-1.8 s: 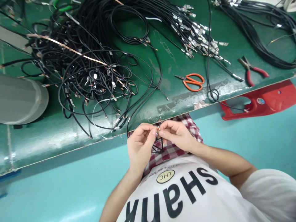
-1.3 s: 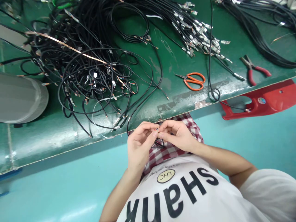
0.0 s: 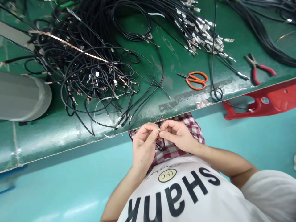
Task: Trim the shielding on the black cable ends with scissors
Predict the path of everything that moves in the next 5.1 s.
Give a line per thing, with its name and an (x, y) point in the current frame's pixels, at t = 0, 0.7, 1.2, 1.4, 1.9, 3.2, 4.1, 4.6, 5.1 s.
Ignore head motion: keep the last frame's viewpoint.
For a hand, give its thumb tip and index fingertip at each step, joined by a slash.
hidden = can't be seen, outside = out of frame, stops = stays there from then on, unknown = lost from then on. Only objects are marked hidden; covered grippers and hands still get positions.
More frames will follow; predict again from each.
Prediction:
red-handled pliers: (257, 67) (257, 67) (257, 67) (257, 67) (257, 67) (257, 67) (278, 55) (185, 131) (185, 138)
black cable: (160, 144) (161, 142) (163, 143) (162, 146) (160, 147) (166, 127) (156, 144) (154, 142) (158, 144)
left hand: (158, 131)/(156, 132) (159, 131)/(158, 131) (160, 131)/(160, 130) (163, 128)/(164, 122) (164, 129)/(163, 129) (162, 127)/(162, 129) (159, 131)/(159, 129) (153, 140)/(158, 139) (157, 144)/(160, 146)
right hand: (158, 138)/(162, 134) (158, 137)/(162, 134) (162, 140)/(166, 140) (160, 138)/(165, 136) (162, 138)/(164, 132) (183, 116)/(181, 116) (275, 63)/(254, 61) (188, 138)/(176, 132) (189, 142)/(182, 140)

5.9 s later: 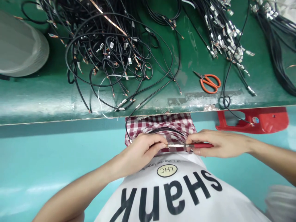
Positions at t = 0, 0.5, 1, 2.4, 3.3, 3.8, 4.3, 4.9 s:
red-handled pliers: (191, 146) (189, 151) (192, 160) (191, 160) (196, 155) (201, 150) (218, 133) (241, 108)
black cable: (165, 146) (165, 150) (166, 160) (160, 158) (165, 154) (157, 150) (157, 145) (151, 146)
left hand: (165, 144)/(168, 149) (166, 148)/(168, 155) (166, 158)/(166, 164) (156, 157)/(154, 164) (159, 156)/(158, 163) (141, 148)/(147, 147) (148, 151)/(152, 152) (149, 150)/(143, 154)
right hand: (195, 155)/(192, 153) (196, 158)/(193, 160) (200, 164)/(197, 169) (201, 164)/(195, 168) (205, 161)/(202, 164) (207, 156)/(200, 157) unknown

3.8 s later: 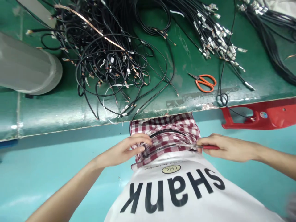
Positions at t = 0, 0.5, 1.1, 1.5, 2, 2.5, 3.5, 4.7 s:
red-handled pliers: (200, 147) (213, 128) (230, 104) (264, 73) stops
black cable: (157, 150) (159, 146) (152, 146) (150, 147) (161, 147) (161, 130) (171, 107) (181, 120)
left hand: (143, 148)/(148, 147) (150, 151)/(154, 152) (150, 150)/(145, 154) (155, 147)/(144, 156) (166, 147)/(158, 154) (152, 133)/(147, 148) (106, 131)/(109, 131) (175, 126)/(174, 139)

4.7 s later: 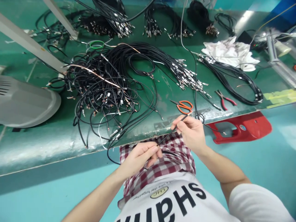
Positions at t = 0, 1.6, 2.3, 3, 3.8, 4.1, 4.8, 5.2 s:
orange-handled scissors: (183, 107) (183, 107) (183, 107) (168, 144) (167, 141) (170, 141) (166, 141) (170, 141)
black cable: (162, 141) (153, 161) (146, 152) (147, 147) (145, 155) (144, 159) stops
left hand: (159, 146)/(160, 158) (153, 139)/(152, 141) (152, 142)/(150, 143) (151, 138)/(151, 139) stops
right hand: (175, 124)/(173, 124) (160, 160)/(158, 154) (185, 112)/(183, 107) (165, 159)/(168, 147) (162, 149)/(171, 142) (165, 150)/(172, 144) (160, 149)/(170, 141) (164, 148)/(173, 142)

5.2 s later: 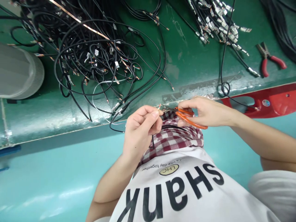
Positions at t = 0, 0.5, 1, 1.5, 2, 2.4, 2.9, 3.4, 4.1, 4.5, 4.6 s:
orange-handled scissors: (185, 117) (181, 119) (181, 119) (187, 118) (190, 115) (191, 114) (195, 115) (191, 117) (190, 118) (191, 121) (196, 119)
black cable: (153, 139) (159, 119) (159, 120) (156, 115) (160, 116) (161, 116) (159, 116) (161, 118) (161, 118) (161, 119) (154, 119)
left hand: (159, 111)/(161, 115) (166, 113)/(161, 115) (167, 113)/(161, 115) (159, 111)/(156, 114) (163, 115)/(160, 117) (164, 115)/(160, 118) (163, 117)/(159, 118) (164, 118)/(160, 119) (164, 119)/(161, 120) (163, 120)/(161, 120) (157, 119)/(157, 118)
right hand: (177, 125)/(189, 118) (174, 130)/(183, 123) (174, 130)/(183, 124) (182, 122)/(192, 117) (188, 112)/(203, 111) (203, 102)/(210, 111) (199, 106)/(218, 112) (215, 97)/(217, 115) (214, 98)/(218, 114) (210, 101)/(213, 114) (214, 99)/(219, 111)

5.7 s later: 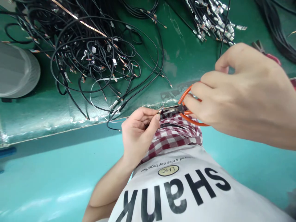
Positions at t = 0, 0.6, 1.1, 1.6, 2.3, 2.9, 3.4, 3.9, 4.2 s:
left hand: (161, 116)/(159, 115) (158, 115)/(157, 116) (159, 115)/(158, 116) (159, 116)/(158, 117) (155, 115)/(154, 115) (156, 114)/(155, 115) (156, 114)/(156, 116) (158, 116)/(158, 117) (160, 115)/(158, 117)
right hand: (200, 91)/(212, 106) (215, 85)/(216, 105) (206, 91)/(210, 106) (199, 93)/(206, 104) (203, 89)/(207, 103) (202, 89)/(207, 105) (205, 92)/(207, 108) (189, 93)/(208, 109) (193, 99)/(202, 115)

